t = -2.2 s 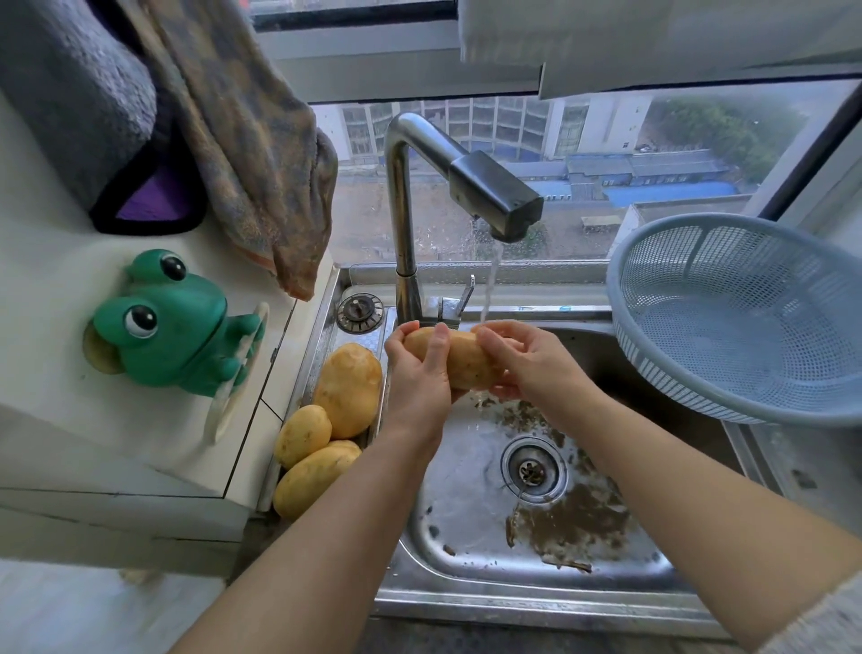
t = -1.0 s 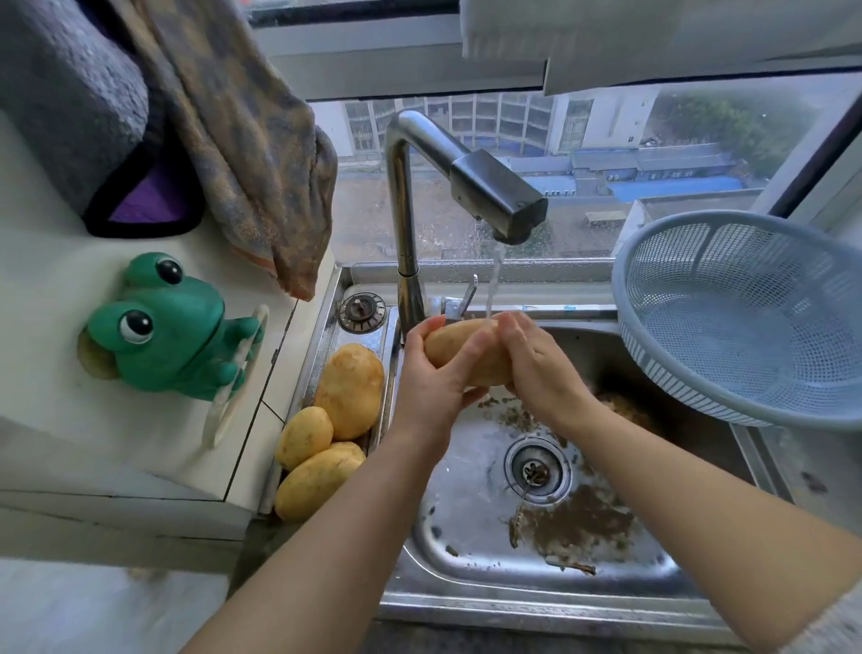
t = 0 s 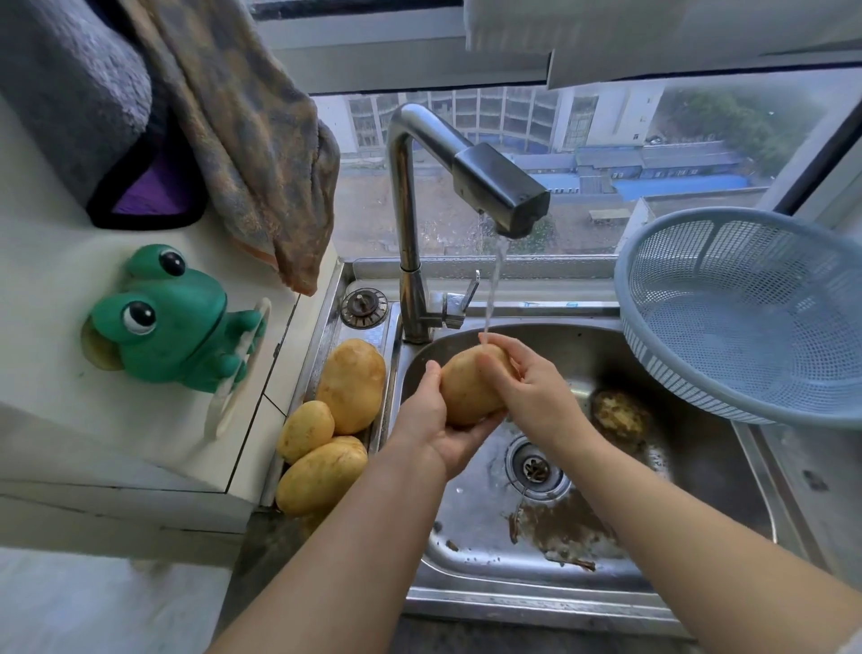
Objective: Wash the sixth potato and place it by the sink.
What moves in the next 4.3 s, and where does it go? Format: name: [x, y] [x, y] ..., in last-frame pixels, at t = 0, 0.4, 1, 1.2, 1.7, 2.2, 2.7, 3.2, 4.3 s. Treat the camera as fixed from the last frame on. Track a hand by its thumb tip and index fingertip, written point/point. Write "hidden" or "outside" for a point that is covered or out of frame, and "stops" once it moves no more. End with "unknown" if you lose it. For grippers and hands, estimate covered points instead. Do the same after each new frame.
oblong yellow potato: [473, 383] [472, 386] [468, 384] [466, 378] [473, 381] [468, 381] [472, 364] [468, 364] [478, 353]
left hand: [442, 354]/[469, 379] [438, 362]/[456, 382] [429, 358]/[458, 386] [431, 352]/[466, 382] [470, 360]/[503, 391] [470, 353]/[496, 395] [476, 337]/[498, 382] [471, 339]/[494, 376] [529, 344]/[450, 325]
right hand: [471, 356]/[471, 333] [463, 367]/[466, 338] [481, 366]/[467, 341] [488, 349]/[466, 337] [469, 351]/[458, 342] [482, 359]/[463, 341] [478, 337]/[466, 324] [494, 352]/[469, 326] [526, 331]/[494, 340]

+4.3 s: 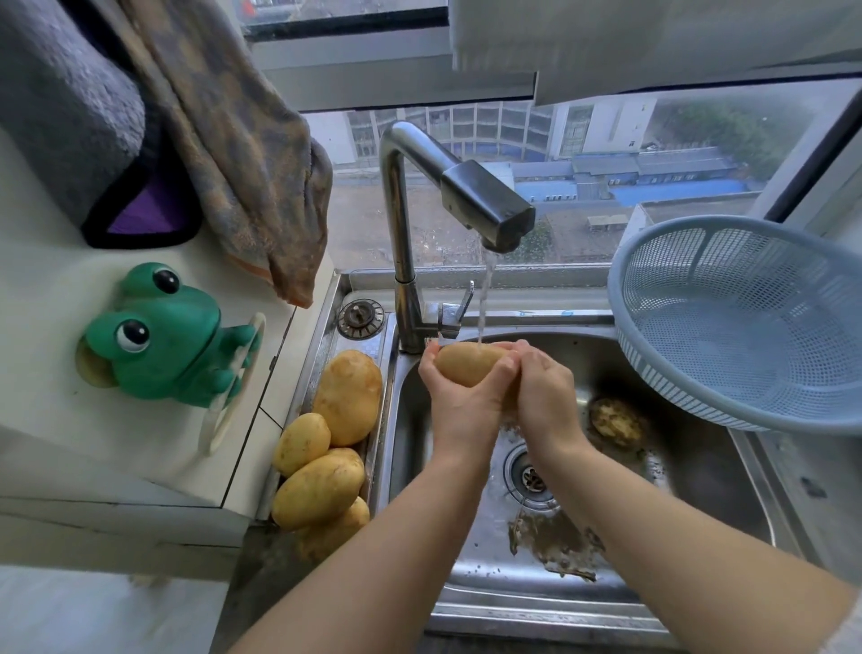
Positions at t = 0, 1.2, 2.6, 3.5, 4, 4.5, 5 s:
oblong yellow potato: [471, 364] [491, 373] [488, 378] [501, 394] [486, 393] [488, 385] [503, 389]
left hand: [522, 354]/[445, 336] [488, 336]/[471, 335] [510, 362]/[456, 327] [466, 363]/[480, 348] [452, 349]/[475, 344] [468, 341]/[473, 328] [480, 365]/[500, 334]
right hand: [519, 342]/[487, 351] [485, 353]/[486, 345] [510, 340]/[479, 368] [489, 434]/[482, 374] [472, 434]/[485, 356] [462, 423]/[480, 340] [484, 427]/[493, 355]

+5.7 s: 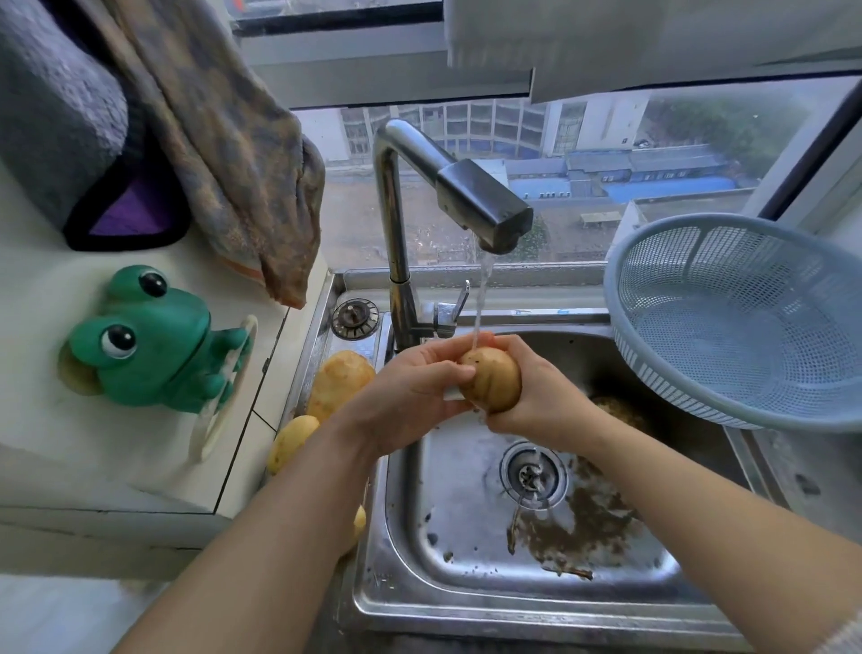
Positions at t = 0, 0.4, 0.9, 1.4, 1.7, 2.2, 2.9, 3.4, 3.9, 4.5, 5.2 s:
oblong yellow potato: [490, 379] [486, 379] [488, 376] [492, 370] [490, 363] [488, 359] [488, 358] [491, 354] [493, 352] [491, 364] [488, 368]
left hand: [479, 374]/[507, 345] [481, 372]/[503, 344] [482, 371]/[504, 340] [485, 365]/[505, 334] [481, 359]/[503, 326] [486, 355]/[503, 322] [466, 353]/[479, 325] [470, 346]/[483, 325] [479, 340]/[483, 319] [478, 352]/[483, 326] [475, 345]/[485, 333]
right hand: [483, 416]/[477, 344] [484, 416]/[474, 345] [486, 413]/[474, 341] [489, 407]/[477, 334] [488, 398]/[475, 327] [489, 392]/[473, 321] [469, 389]/[477, 326] [479, 387]/[480, 321] [481, 384]/[479, 318] [478, 400]/[472, 341] [469, 405]/[465, 348]

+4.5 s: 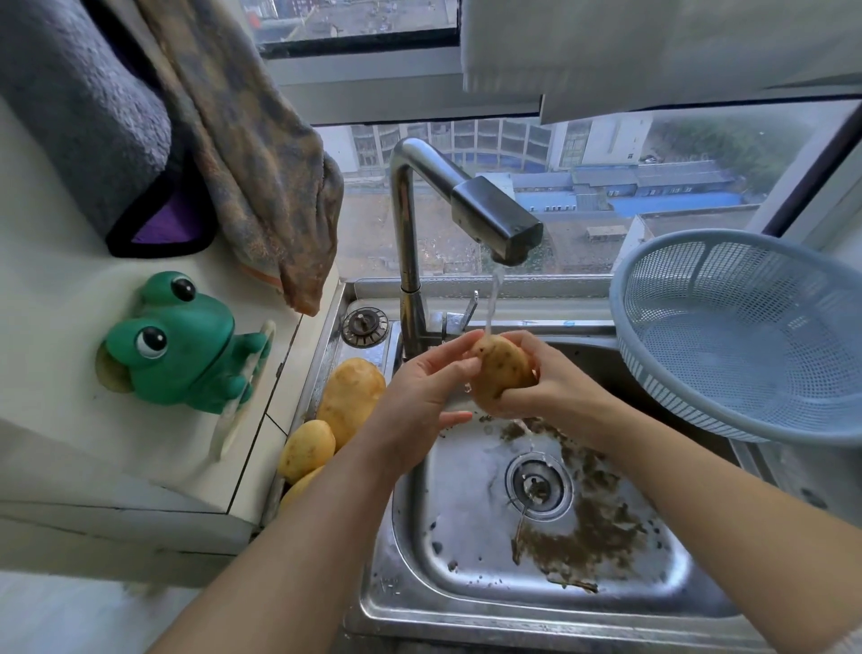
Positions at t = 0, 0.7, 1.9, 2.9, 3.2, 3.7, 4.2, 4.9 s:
right hand: [486, 407]/[481, 350] [478, 412]/[474, 356] [483, 416]/[469, 365] [486, 410]/[475, 354] [497, 407]/[475, 353] [490, 411]/[463, 360] stops

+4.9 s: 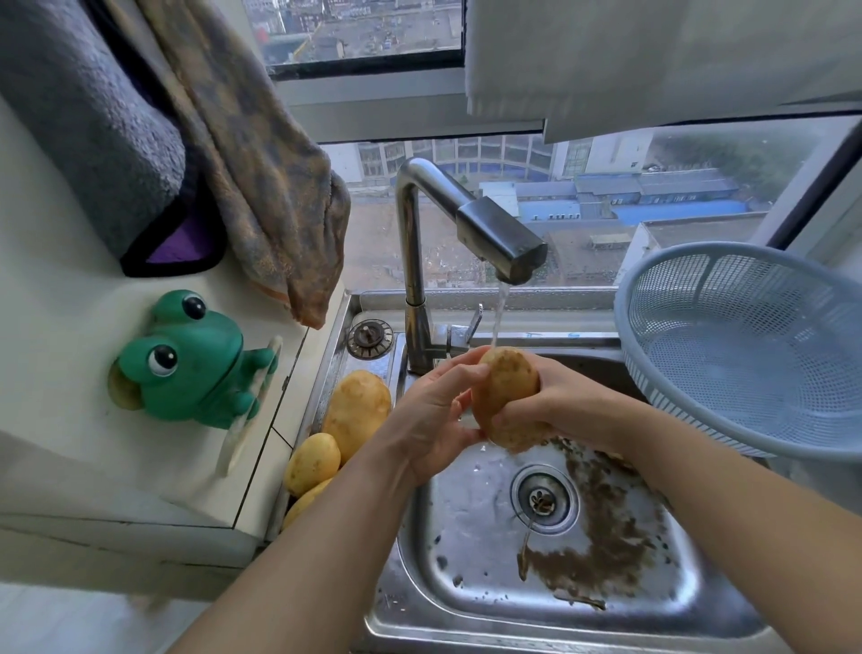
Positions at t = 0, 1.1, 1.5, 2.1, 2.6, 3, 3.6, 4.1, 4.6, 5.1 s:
oblong yellow potato: [510, 394] [503, 392] [502, 392] [493, 409] [498, 386] [492, 389] [494, 379] [481, 385] [492, 373] [478, 372]
left hand: [497, 370]/[508, 351] [505, 381]/[518, 353] [487, 342]/[506, 353] [483, 338]/[493, 352] [462, 345]/[477, 329] [520, 391]/[494, 333] [512, 364]/[500, 332] [476, 380]/[475, 338] [523, 404]/[494, 326] [472, 375]/[478, 335]
right hand: [494, 425]/[465, 374] [494, 441]/[471, 396] [487, 433]/[474, 384] [467, 356]/[468, 385] [510, 344]/[477, 376] [486, 349]/[457, 389] [494, 342]/[467, 368] [483, 349]/[443, 375] [507, 348]/[454, 377] [490, 340]/[453, 361]

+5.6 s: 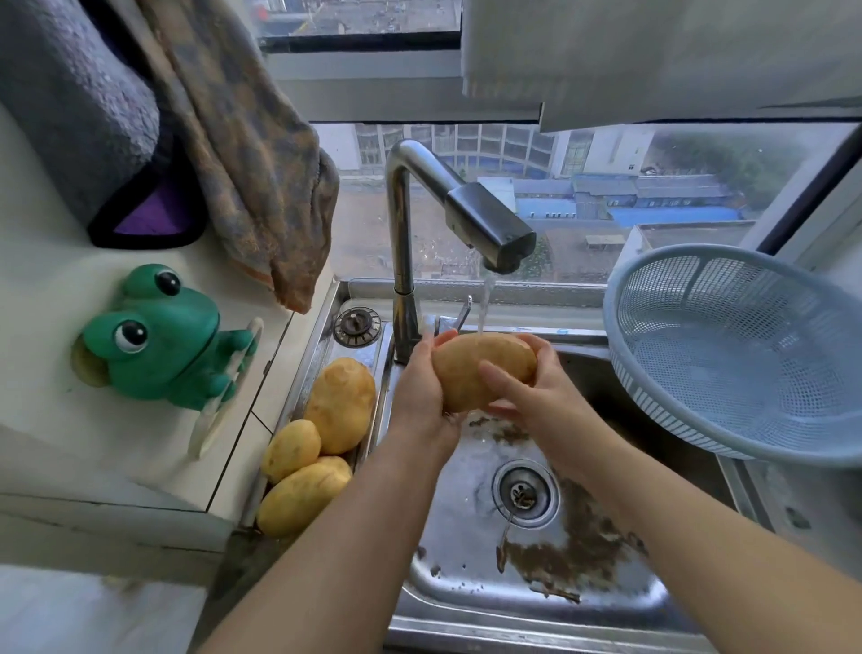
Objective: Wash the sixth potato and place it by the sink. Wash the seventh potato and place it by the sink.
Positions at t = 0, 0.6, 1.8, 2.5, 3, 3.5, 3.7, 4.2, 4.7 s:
oblong yellow potato: [482, 369] [472, 444] [303, 393] stops
small muddy potato: hidden hidden [604, 442] [604, 442] [596, 445] [550, 473] [518, 450] [467, 437] [461, 437]
left hand: [438, 335]/[464, 337] [442, 418]/[462, 420] [317, 435]/[292, 396] [526, 489]/[523, 482] [536, 481]/[533, 475] [523, 491]/[517, 481] [488, 449]/[497, 459] [446, 403]/[469, 422] [472, 425]/[448, 406]
right hand: [472, 366]/[501, 335] [463, 482]/[467, 450] [304, 416]/[314, 352] [558, 498]/[568, 472] [584, 466]/[608, 425] [542, 502]/[547, 455] [508, 481]/[507, 448] [450, 426]/[460, 427] [478, 407]/[461, 418]

